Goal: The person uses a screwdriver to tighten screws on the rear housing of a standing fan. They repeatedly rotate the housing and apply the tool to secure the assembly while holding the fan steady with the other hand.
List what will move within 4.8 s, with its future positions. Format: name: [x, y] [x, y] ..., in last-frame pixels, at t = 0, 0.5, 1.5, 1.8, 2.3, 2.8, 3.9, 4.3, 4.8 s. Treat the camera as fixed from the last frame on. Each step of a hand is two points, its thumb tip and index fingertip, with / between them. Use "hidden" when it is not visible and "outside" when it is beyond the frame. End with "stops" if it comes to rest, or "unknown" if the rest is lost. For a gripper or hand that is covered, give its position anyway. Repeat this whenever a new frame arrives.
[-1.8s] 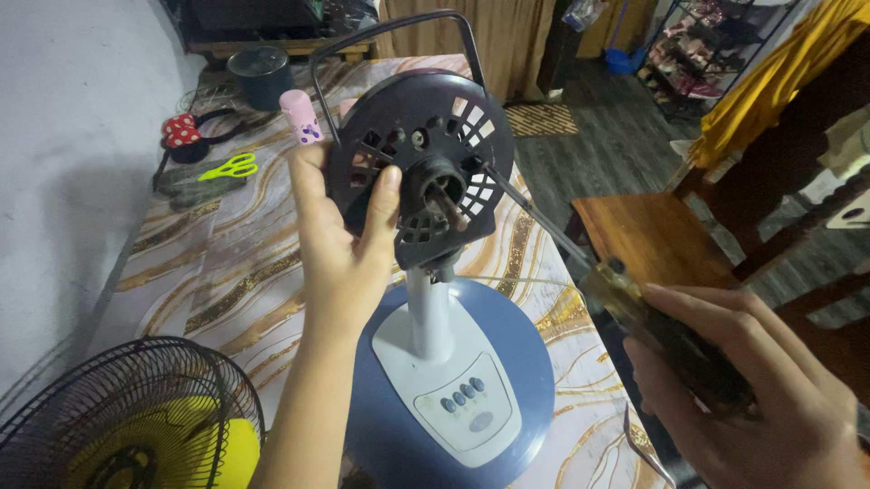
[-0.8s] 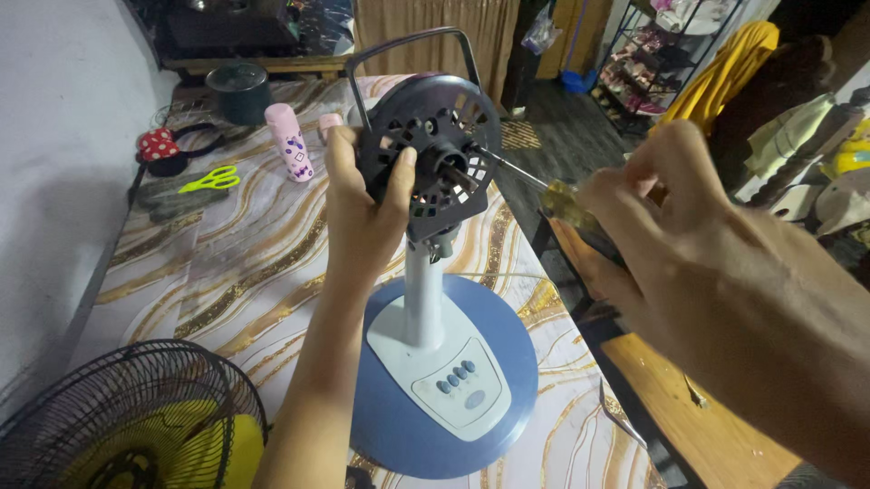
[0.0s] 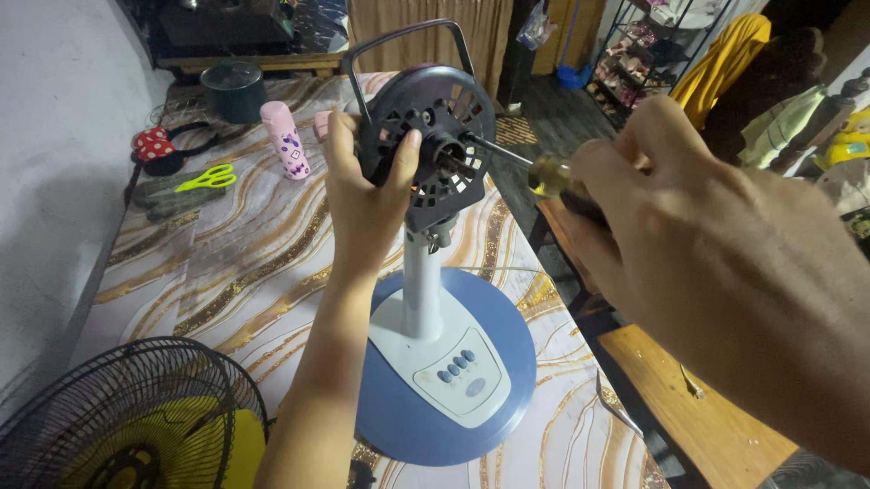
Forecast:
screwdriver with black and amber handle: [549, 177] [556, 179] [554, 170] [553, 168] [550, 164] [557, 147] [563, 157] [549, 156] [578, 156]
left hand: [415, 136]/[385, 131] [411, 132]/[382, 132] [410, 129]/[383, 130] [416, 128]/[383, 122] [416, 135]/[394, 122] [424, 122]/[399, 103] [426, 122]/[406, 102] [426, 114]/[408, 96] [431, 123]/[407, 104]
right hand: [573, 230]/[610, 196] [563, 225]/[594, 172] [565, 198]/[578, 149] [581, 185]/[590, 171] [556, 175]/[569, 169] [622, 164]/[607, 132] [577, 148]/[572, 180] [603, 188]/[585, 146] [602, 154]/[596, 156]

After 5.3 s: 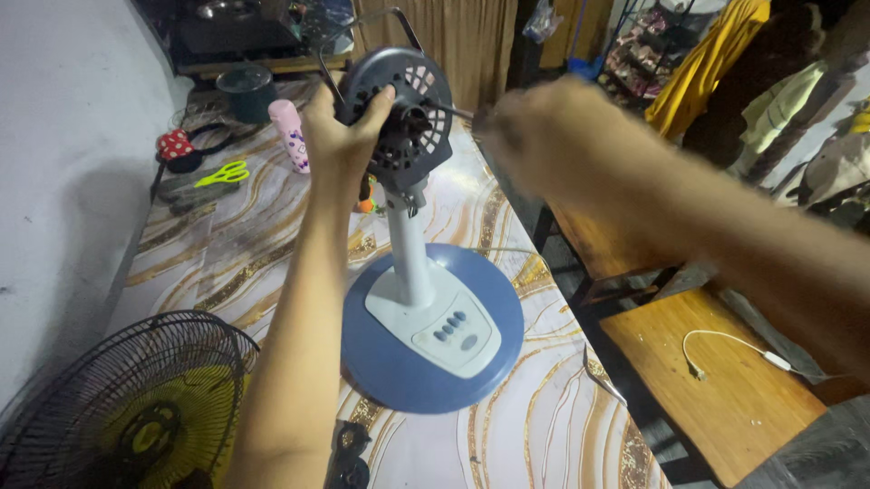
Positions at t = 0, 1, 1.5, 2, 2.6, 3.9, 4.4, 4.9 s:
screwdriver with black and amber handle: [484, 122] [500, 119] [506, 116] [547, 111] [472, 136] [480, 140] [476, 139] [471, 133]
left hand: [386, 93]/[371, 83] [384, 94]/[370, 90] [381, 95]/[365, 86] [400, 163]/[358, 152] [395, 186]/[378, 167] [401, 179]/[382, 158] [400, 180]/[379, 160] [395, 177]/[373, 156]
right hand: [510, 149]/[513, 134] [502, 155]/[509, 120] [511, 117]/[528, 163] [530, 169]/[549, 149] [439, 159]/[446, 149] [448, 161]/[451, 153] [449, 161]/[443, 149] [450, 167]/[437, 144]

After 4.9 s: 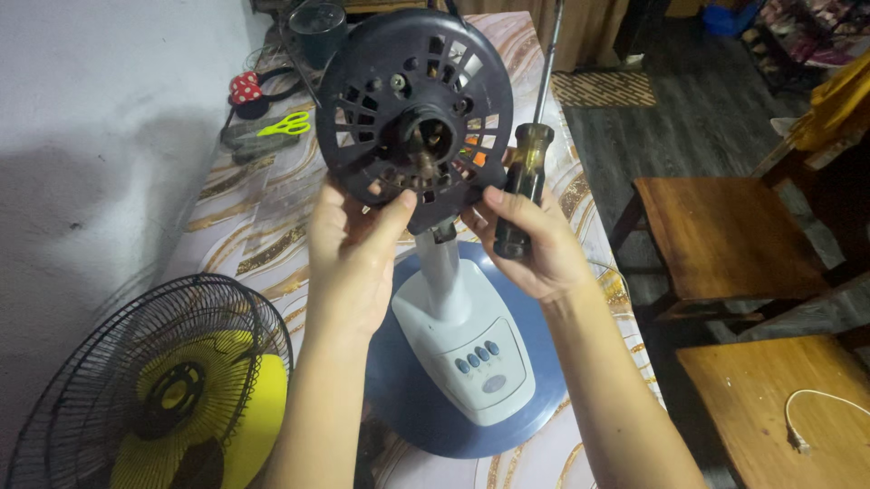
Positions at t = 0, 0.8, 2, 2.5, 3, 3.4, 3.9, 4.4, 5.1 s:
screwdriver with black and amber handle: [531, 143] [535, 151] [570, 113] [568, 122] [562, 106] [563, 110] [564, 113] [559, 112] [616, 229]
left hand: [409, 197]/[383, 165] [402, 188]/[379, 155] [416, 183]/[386, 128] [416, 184]/[380, 122] [419, 184]/[380, 133] [416, 185]/[380, 132] [416, 180]/[380, 125] [414, 182]/[391, 130] [423, 184]/[390, 128]
right hand: [490, 193]/[480, 150] [479, 220]/[466, 157] [503, 141]/[505, 128] [500, 143]/[503, 130] [500, 131]/[499, 125] [498, 134]/[498, 126] [499, 138]/[499, 129] [495, 138]/[497, 132] [633, 291]/[651, 209]

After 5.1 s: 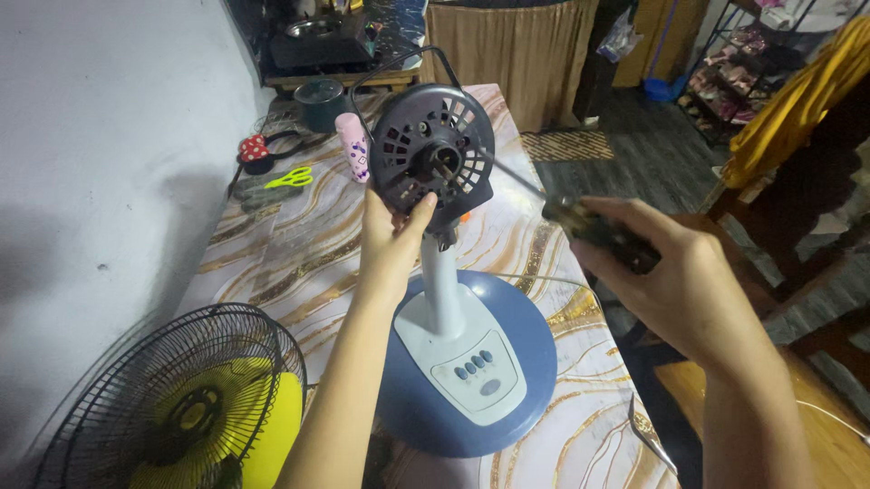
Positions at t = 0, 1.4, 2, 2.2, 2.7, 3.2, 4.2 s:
screwdriver with black and amber handle: [565, 215] [507, 181] [522, 165] [496, 170] [530, 158] [524, 168] [529, 175]
right hand: [580, 254]/[585, 201] [572, 220]/[532, 192] [545, 193]/[576, 164] [565, 196]/[535, 146] [561, 189]/[542, 136] [548, 198]/[575, 172] [569, 220]/[560, 171]

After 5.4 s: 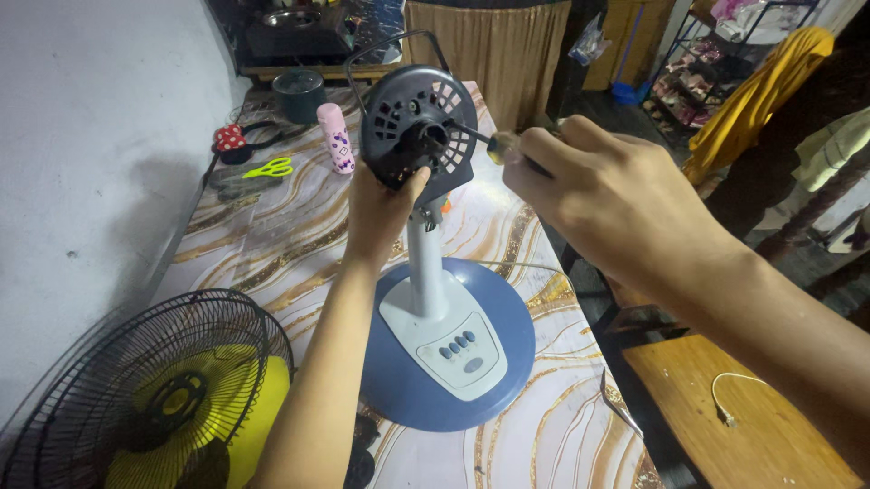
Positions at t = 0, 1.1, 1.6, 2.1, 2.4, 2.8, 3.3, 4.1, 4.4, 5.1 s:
screwdriver with black and amber handle: [503, 147] [484, 171] [485, 153] [513, 156] [525, 160] [509, 157] [508, 164] [520, 171] [520, 169] [505, 176]
standing fan's round black motor housing: [419, 132] [422, 143] [417, 138] [419, 137] [426, 135] [422, 143] [422, 148] [426, 147] stops
left hand: [426, 173]/[419, 153] [423, 183]/[411, 147] [419, 179]/[410, 144] [422, 178]/[393, 135] [435, 179]/[390, 152] [430, 182]/[388, 159] [428, 182]/[372, 130] [442, 177]/[367, 133] [461, 174]/[444, 143] [458, 155]/[453, 139]
right hand: [547, 184]/[521, 163] [499, 214]/[514, 224] [519, 179]/[557, 164] [634, 162]/[584, 148] [543, 211]/[622, 154] [538, 177]/[605, 139] [546, 195]/[587, 176] [567, 206]/[596, 176] [567, 194]/[595, 169] [548, 206]/[562, 179]

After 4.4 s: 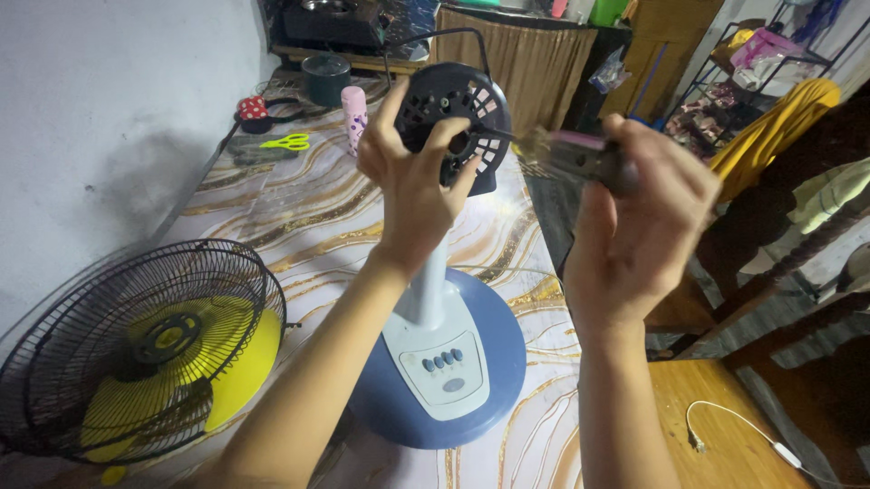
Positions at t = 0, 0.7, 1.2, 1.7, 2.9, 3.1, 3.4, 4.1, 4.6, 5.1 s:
screwdriver with black and amber handle: [546, 148] [531, 152] [539, 153] [532, 151] [530, 154] [535, 163] [530, 163] [535, 177] [530, 169] [535, 180]
left hand: [480, 161]/[468, 126] [479, 143]/[477, 124] [475, 141]/[468, 90] [480, 150]/[475, 124] [476, 143]/[479, 122] [477, 144]/[474, 129] [478, 142]/[474, 132] [479, 205]/[472, 191] [475, 141]/[485, 134] [488, 139]/[498, 125]
right hand: [589, 180]/[622, 155] [570, 188]/[588, 159] [557, 185]/[590, 152] [567, 187]/[584, 159] [574, 203]/[589, 170] [545, 211]/[588, 190] [569, 215]/[582, 190] [553, 228]/[591, 218] [560, 226]/[575, 213] [564, 233]/[599, 193]

